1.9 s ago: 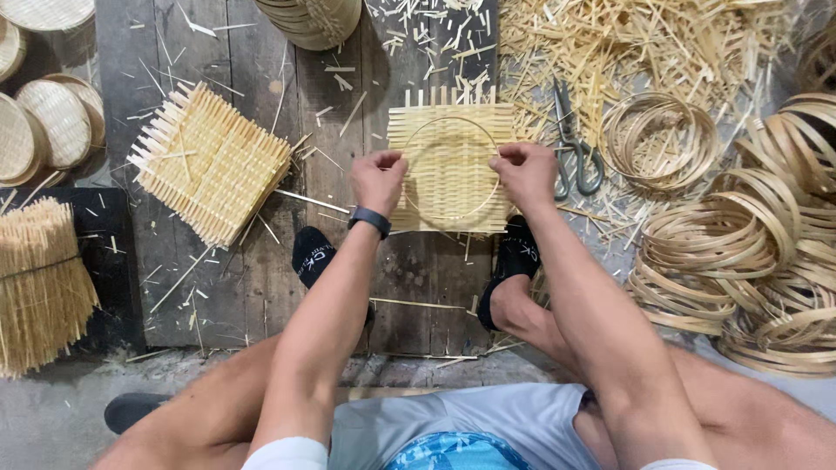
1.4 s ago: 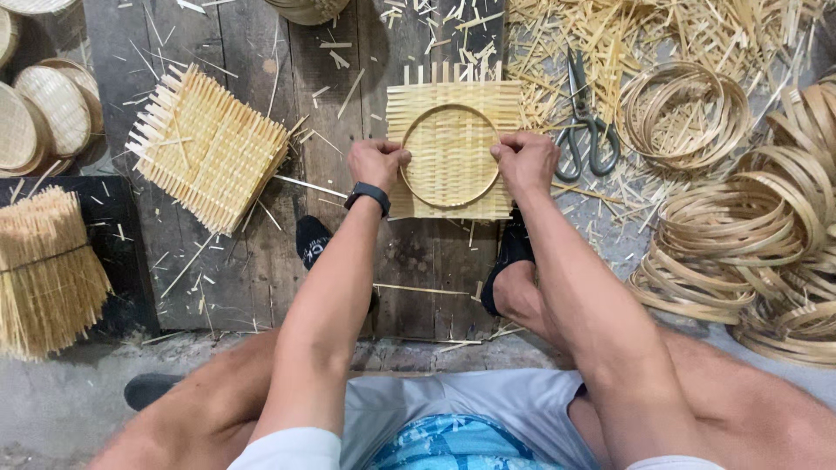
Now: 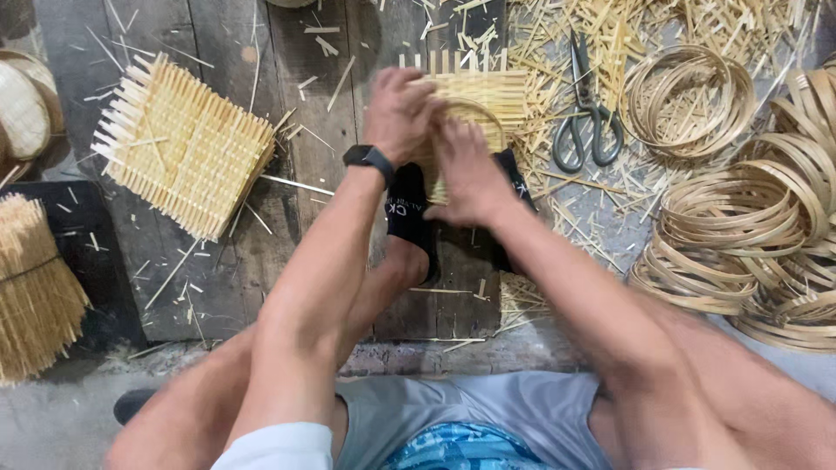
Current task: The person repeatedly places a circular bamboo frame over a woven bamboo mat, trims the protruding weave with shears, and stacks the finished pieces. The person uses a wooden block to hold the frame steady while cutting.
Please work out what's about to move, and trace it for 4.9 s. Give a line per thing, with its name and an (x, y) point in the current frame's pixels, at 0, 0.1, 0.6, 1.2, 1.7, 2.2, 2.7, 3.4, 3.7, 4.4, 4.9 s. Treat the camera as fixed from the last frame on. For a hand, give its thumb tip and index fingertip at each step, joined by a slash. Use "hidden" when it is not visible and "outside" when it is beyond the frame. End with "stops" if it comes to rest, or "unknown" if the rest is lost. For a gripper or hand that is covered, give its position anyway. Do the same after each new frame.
thin bamboo hoop: (457, 146) (462, 145) (467, 148) (455, 156) (453, 153) (441, 137) (437, 136) (451, 144) (460, 146) (462, 151) (463, 160)
woven bamboo mat: (460, 133) (464, 130) (468, 133) (457, 152) (471, 159) (452, 127) (448, 123) (463, 136) (468, 138) (468, 144) (467, 150)
round wooden mold with block handle: hidden hidden hidden hidden (449, 134) (440, 137) (438, 134) (452, 144) (460, 148) (464, 151) (467, 161)
large metal shears: (585, 106) (585, 106) (585, 106) (585, 106) (585, 106) (582, 128) (600, 119) (526, 160) (524, 144) (534, 141) (522, 139)
left hand: (434, 101)/(432, 91) (452, 100)/(455, 89) (453, 98)/(453, 93) (446, 87)/(435, 108) (448, 185)/(456, 170) (445, 195)/(445, 167) (459, 158)/(432, 94) (484, 163)/(440, 113) (487, 173)/(462, 111) (481, 178)/(450, 113) (459, 199)/(477, 125)
right hand: (433, 204)/(444, 136) (422, 213)/(429, 144) (441, 163)/(440, 117) (500, 78)/(504, 104) (611, 156)/(610, 158) (573, 177)/(583, 161) (580, 140)/(588, 144) (526, 180)/(554, 178) (540, 164)/(564, 156) (545, 165)/(571, 142) (537, 159)/(562, 140)

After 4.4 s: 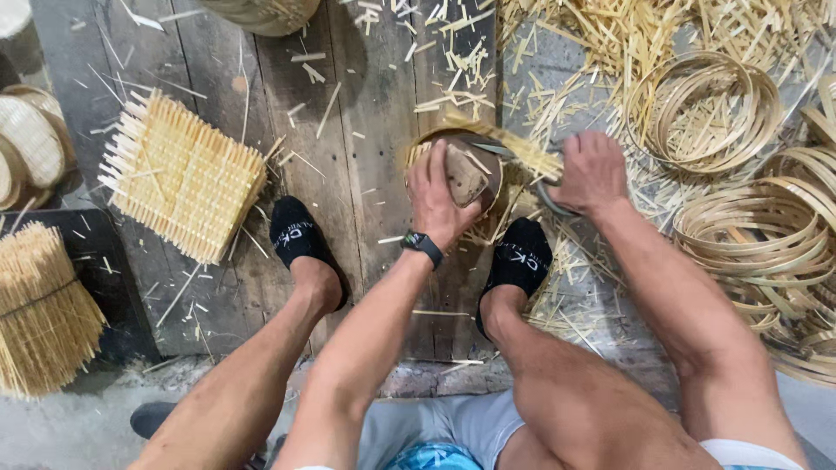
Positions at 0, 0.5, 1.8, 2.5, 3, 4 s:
large metal shears: (533, 159) (520, 157) (518, 158) (512, 154) (514, 152) (525, 159)
left hand: (477, 199)/(440, 136) (455, 221)/(470, 146) (453, 215)/(470, 155) (463, 220)/(482, 178) (473, 212)/(458, 151) (449, 219)/(475, 166)
right hand: (548, 180)/(575, 157) (539, 174)/(565, 154) (543, 179)/(564, 170) (538, 180)/(561, 148) (562, 163)/(561, 155) (551, 176)/(562, 163)

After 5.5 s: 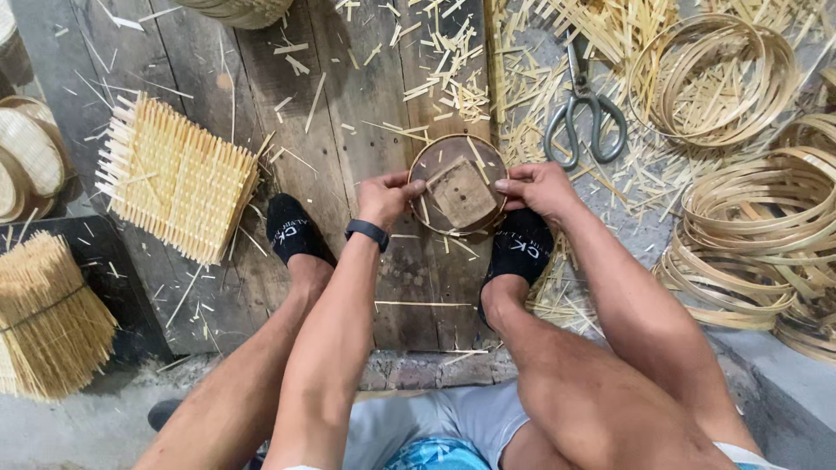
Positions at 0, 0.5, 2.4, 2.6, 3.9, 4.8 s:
thin bamboo hoop: (458, 184) (450, 173) outside hidden hidden hidden
round wooden mold with block handle: (458, 187) (452, 172) (493, 208) (493, 206) (431, 162) (431, 162)
woven bamboo mat: (179, 176) (179, 176) (179, 176) (179, 176) (179, 176) (231, 144)
left hand: (420, 185)/(414, 178) (434, 202)/(437, 200) (253, 43)/(270, 14) outside (278, 173)/(247, 144) (291, 206)/(248, 163)
right hand: (500, 184)/(501, 182) (493, 198)/(491, 203) (517, 212)/(495, 193) (516, 211)/(496, 192) (478, 195)/(475, 200) (494, 195)/(487, 195)

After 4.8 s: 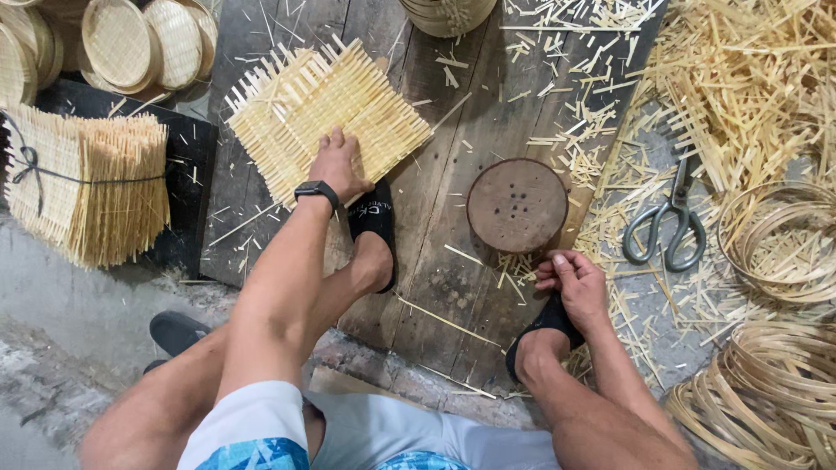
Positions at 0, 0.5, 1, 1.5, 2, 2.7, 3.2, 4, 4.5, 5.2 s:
woven bamboo mat: (353, 115) (350, 115) (414, 116) (526, 205) stops
thin bamboo hoop: hidden hidden hidden hidden hidden hidden (563, 244) (530, 228) (516, 205) (517, 198)
left hand: (371, 189)/(354, 137) (360, 189)/(344, 133) (380, 158)/(402, 128) (477, 216)/(464, 187) (456, 194)/(451, 182) (425, 161)/(405, 137) (534, 154)/(542, 177) (479, 154)/(480, 174) (471, 186)/(467, 178) (472, 180)/(467, 173)
right hand: (557, 257)/(549, 255) (558, 256)/(549, 253) (577, 247)/(559, 245) (555, 224)/(562, 215) (542, 220)/(559, 209) (785, 246)/(788, 246) (661, 289)/(660, 265) (613, 214)/(607, 206) (567, 210)/(575, 200) (568, 204)/(578, 196)

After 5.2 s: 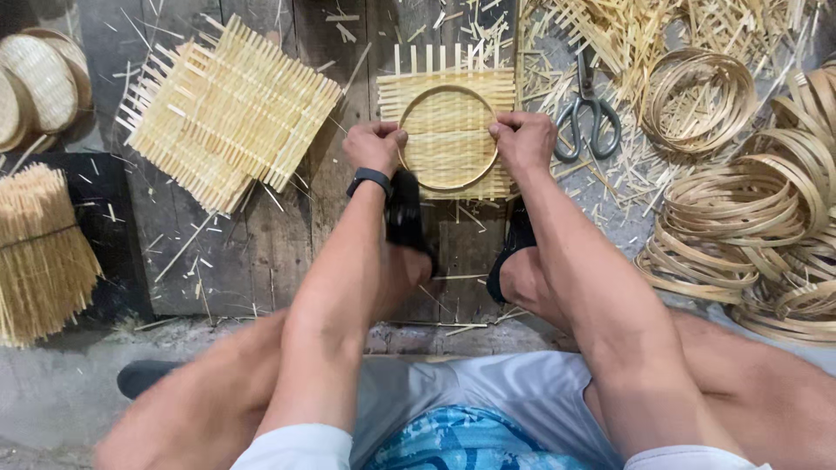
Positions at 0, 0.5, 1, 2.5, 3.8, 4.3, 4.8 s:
large metal shears: (587, 99) (587, 99) (587, 99) (587, 99) (573, 155) (568, 151) (558, 162)
woven bamboo mat: (447, 133) (447, 133) (446, 129) (448, 141) (465, 134) (461, 128) (455, 130)
left hand: (400, 133)/(394, 127) (401, 135)/(394, 130) (415, 115)/(410, 107) (439, 95)/(432, 114) (478, 176)/(444, 112) (466, 180)/(456, 112) (460, 173)/(442, 110)
right hand: (495, 127)/(501, 117) (497, 130)/(504, 119) (449, 173)/(454, 114) (456, 93)/(462, 125) (565, 190)/(576, 177) (529, 172)/(534, 177) (532, 180)/(550, 176)

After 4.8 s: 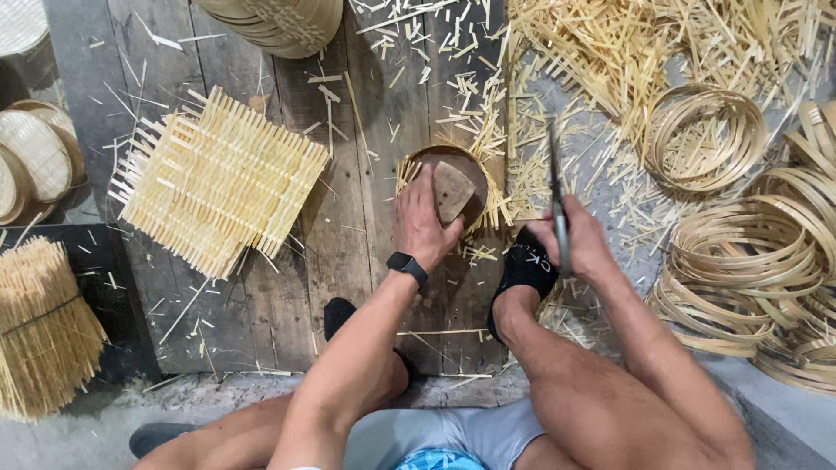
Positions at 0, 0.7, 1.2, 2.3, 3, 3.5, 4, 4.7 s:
round wooden mold with block handle: (445, 189) (465, 192) (454, 194) (454, 198) (453, 193) (460, 190) (461, 191) (454, 188)
large metal shears: (558, 202) (517, 176) (524, 176) (512, 175) (524, 178) (518, 176) stops
woven bamboo mat: (447, 189) (465, 193) (457, 190) (455, 193) (450, 187) (461, 180) (463, 184) hidden
thin bamboo hoop: (443, 189) (462, 191) (451, 193) (454, 197) (453, 193) (460, 191) (461, 192) (454, 188)
left hand: (457, 221)/(434, 164) (458, 229)/(458, 163) (466, 228)/(450, 159) (451, 235)/(469, 167) (445, 229)/(449, 165) (477, 215)/(431, 155) (471, 225)/(448, 154) (471, 225)/(457, 159)
right hand: (531, 229)/(549, 220) (536, 195)/(561, 187) (548, 194)/(563, 188) (534, 196)/(561, 182) (547, 192)/(565, 186) (541, 196)/(565, 177) stops

